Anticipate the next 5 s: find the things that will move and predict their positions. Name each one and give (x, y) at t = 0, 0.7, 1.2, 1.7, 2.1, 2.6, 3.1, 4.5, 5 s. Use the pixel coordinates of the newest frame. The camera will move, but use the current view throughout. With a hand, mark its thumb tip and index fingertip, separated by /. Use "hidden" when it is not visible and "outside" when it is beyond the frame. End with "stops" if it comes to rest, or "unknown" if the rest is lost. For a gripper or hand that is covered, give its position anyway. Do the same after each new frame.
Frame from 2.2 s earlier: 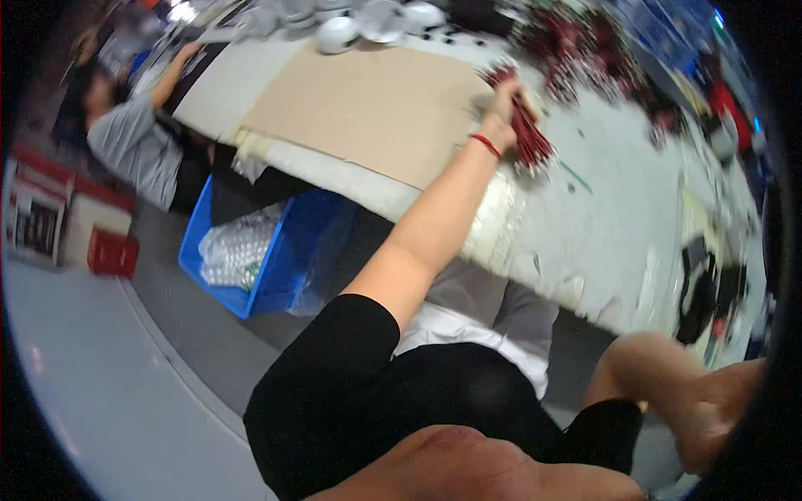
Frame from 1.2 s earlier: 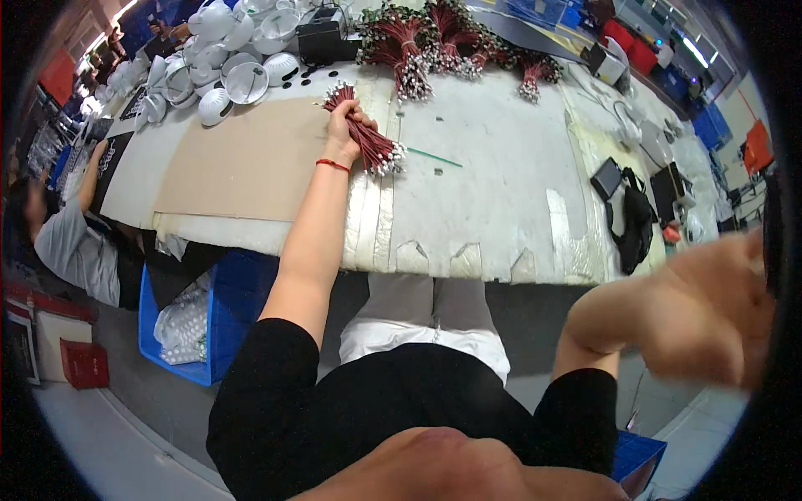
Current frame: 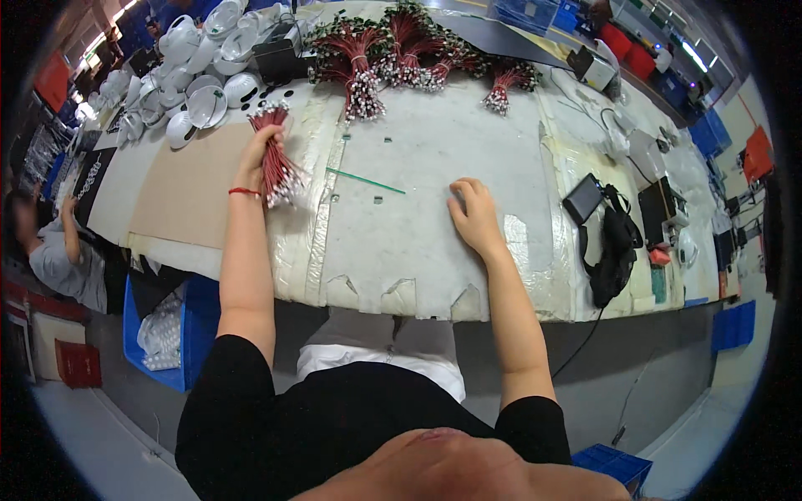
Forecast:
bundle of red wires with white connectors: (274, 154) (288, 150) (316, 139) (312, 137) (302, 138) (299, 140) (291, 139) (282, 137) (289, 144)
thin rubber band: hidden hidden hidden hidden hidden (313, 108) (312, 109) (298, 112) (312, 92)
left hand: (279, 125)/(276, 133) (291, 121)/(287, 130) (303, 114)/(304, 123) (314, 109)/(317, 111) (304, 104)/(304, 106) (308, 107)/(304, 111) (303, 109)/(301, 111) (296, 112)/(290, 114) (297, 112)/(302, 113)
right hand: (453, 202)/(456, 189) (399, 163)/(394, 156) (345, 105)/(349, 101) (331, 105)/(330, 101) (319, 101)/(321, 103) (316, 104)/(321, 107) (318, 100)/(318, 103) (313, 91)/(309, 100) (321, 79)/(305, 86)

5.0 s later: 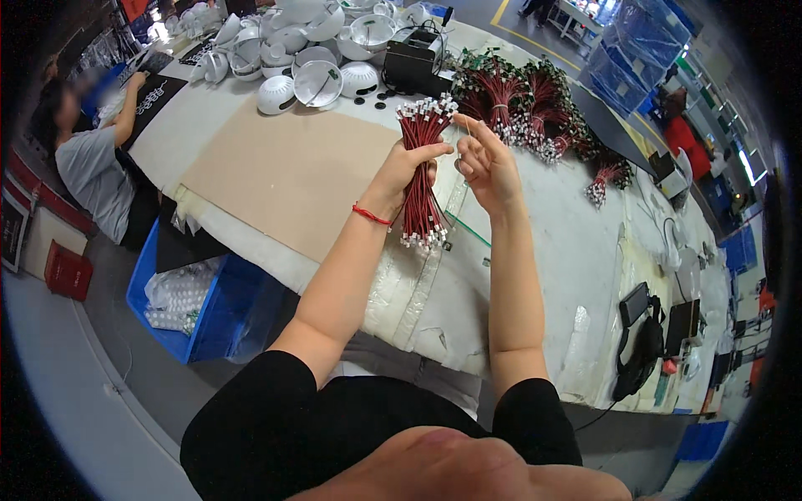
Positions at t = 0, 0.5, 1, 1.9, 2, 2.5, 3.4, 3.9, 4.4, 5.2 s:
bundle of red wires with white connectors: (422, 173) (422, 175) (422, 178) (430, 188) (434, 190) (427, 194) (411, 160) (421, 156) (441, 151) (424, 157)
thin rubber band: (466, 130) (452, 142) (463, 149) (505, 136) (507, 136) (443, 153) (402, 135) (413, 133) (440, 148) (440, 161)
left hand: (444, 145)/(445, 146) (439, 149)/(444, 144) (441, 156)/(448, 152) (451, 190)/(461, 158) (449, 192)/(457, 152) (442, 186)/(442, 156) (423, 135)/(422, 143) (427, 137)/(430, 137) (421, 133)/(433, 148) (435, 139)/(443, 152)
right hand: (483, 124)/(459, 119) (482, 124)/(445, 132) (487, 124)/(455, 145) (529, 118)/(480, 125) (533, 118)/(479, 124) (454, 161)/(434, 152) (401, 193)/(417, 163) (416, 182)/(425, 154) (435, 173)/(440, 141) (416, 182)/(431, 153)

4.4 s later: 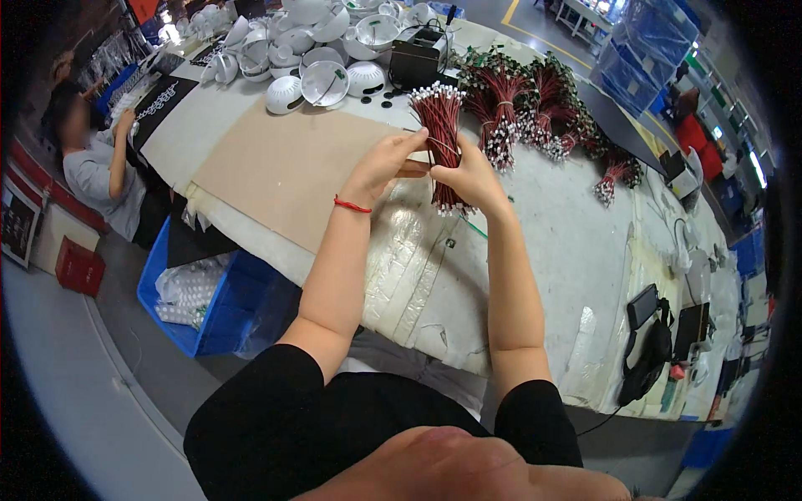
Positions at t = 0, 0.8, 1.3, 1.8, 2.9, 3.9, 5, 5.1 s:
bundle of red wires with white connectors: (444, 148) (427, 154) (427, 160) (438, 173) (448, 160) (439, 152) (463, 178) (465, 182)
thin rubber band: (442, 145) (442, 157) (442, 165) (444, 142) (459, 157) (465, 134) (489, 151) (491, 155)
left hand: (423, 130)/(436, 145) (437, 136)/(447, 149) (439, 144)/(447, 151) (457, 157)/(460, 151) (466, 166)/(458, 139) (433, 127)/(449, 129) (473, 166)/(479, 174) (475, 171)/(477, 181)
right hand: (438, 170)/(443, 138) (419, 179)/(434, 150) (458, 165)/(461, 159) (459, 141)/(465, 140) (480, 128)/(490, 112) (478, 117)/(498, 112) (512, 122)/(495, 126) (511, 125)/(492, 131)

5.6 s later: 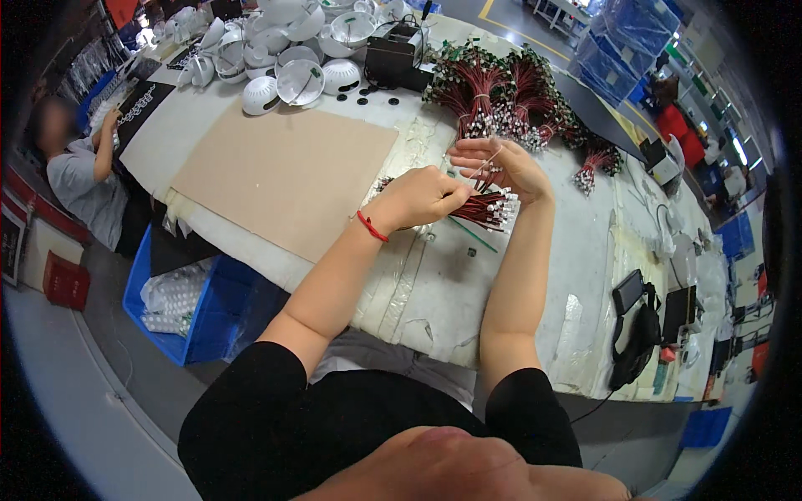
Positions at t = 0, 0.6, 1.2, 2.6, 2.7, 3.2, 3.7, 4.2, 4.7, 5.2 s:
bundle of red wires with white connectors: (449, 200) (436, 173) (416, 160) (415, 143) stops
thin green strip: (471, 234) (471, 234) (471, 234) (471, 234) (471, 234) (471, 234) (471, 234) (471, 234) (448, 215) (542, 195)
thin rubber band: (484, 168) (435, 178) hidden hidden hidden (411, 129) stops
left hand: (467, 192)/(458, 201) (432, 135)/(446, 158) (419, 149)/(426, 137) (358, 105)/(370, 109) (361, 104)/(371, 108) (368, 108)/(377, 112) (401, 168)/(408, 171) (394, 228)/(397, 226) (388, 230)/(393, 229) (398, 230)/(401, 230)
right hand: (488, 137)/(465, 147) (494, 117)/(471, 138) (414, 129)/(399, 140) (409, 152)/(422, 134) (405, 147)/(419, 131) (519, 200)/(539, 179) (567, 250)/(574, 241) (489, 245)/(503, 221) (472, 231)/(477, 230) (544, 222)/(541, 221)

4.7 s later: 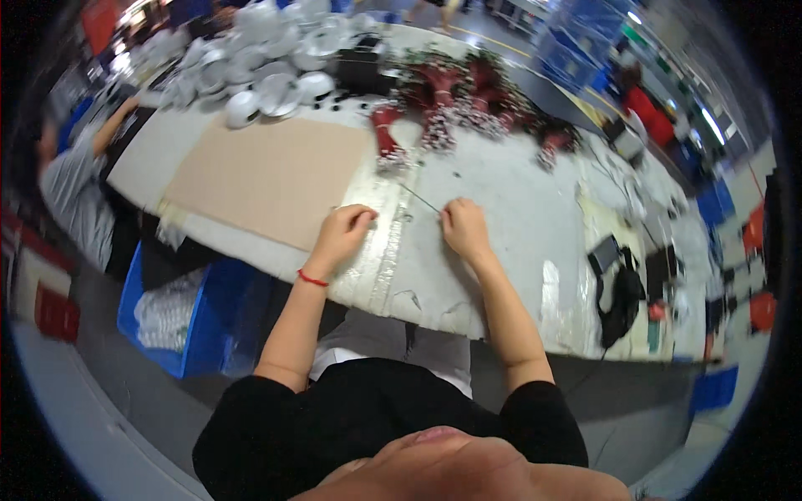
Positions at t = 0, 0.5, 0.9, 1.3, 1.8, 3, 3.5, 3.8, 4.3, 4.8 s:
thin green strip: (421, 198) (505, 172) (467, 177) (492, 172) (463, 189) (495, 190) (489, 193) (493, 193) (498, 189) (489, 164)
left hand: (369, 216)/(374, 217) (377, 216)/(380, 217) (374, 214)/(377, 214) (377, 220)/(381, 218) (416, 205)/(420, 199) (421, 185)/(424, 187) (422, 187)/(422, 190) (420, 187)/(422, 190) stops
right hand: (445, 214)/(450, 213) (511, 198)/(509, 198) (479, 195)/(479, 201) (498, 195)/(496, 199) (480, 206)/(483, 207) (518, 207)/(519, 202) (513, 210)/(515, 204) (513, 210)/(518, 211) (516, 216)/(518, 216) (496, 197)/(499, 199)

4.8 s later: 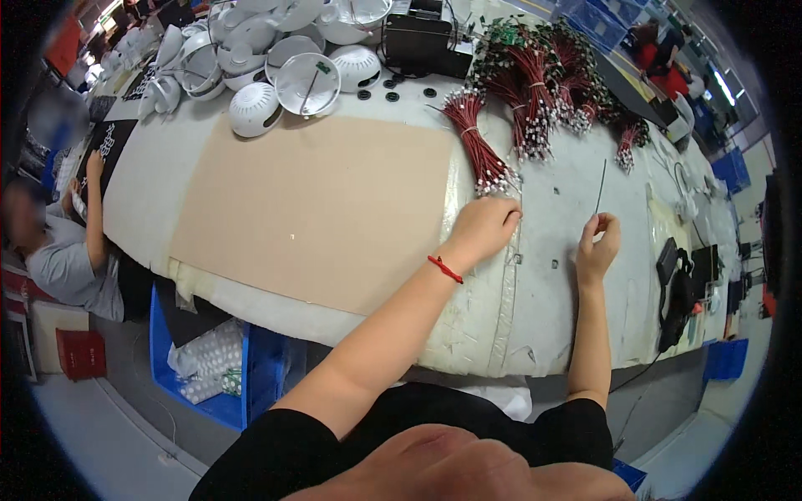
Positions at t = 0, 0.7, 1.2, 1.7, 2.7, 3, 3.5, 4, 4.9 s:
thin green strip: (600, 189) (574, 193) (562, 195) (555, 196) (518, 167) (562, 151) (632, 176) (618, 179) (542, 91)
right hand: (595, 219)/(598, 221) (585, 212)/(588, 213) (576, 217)/(580, 221) (572, 218)/(576, 219) (532, 203)/(528, 186) (570, 181)/(572, 168) (622, 201)/(628, 188) (617, 199)/(619, 195) (555, 182)/(577, 166)

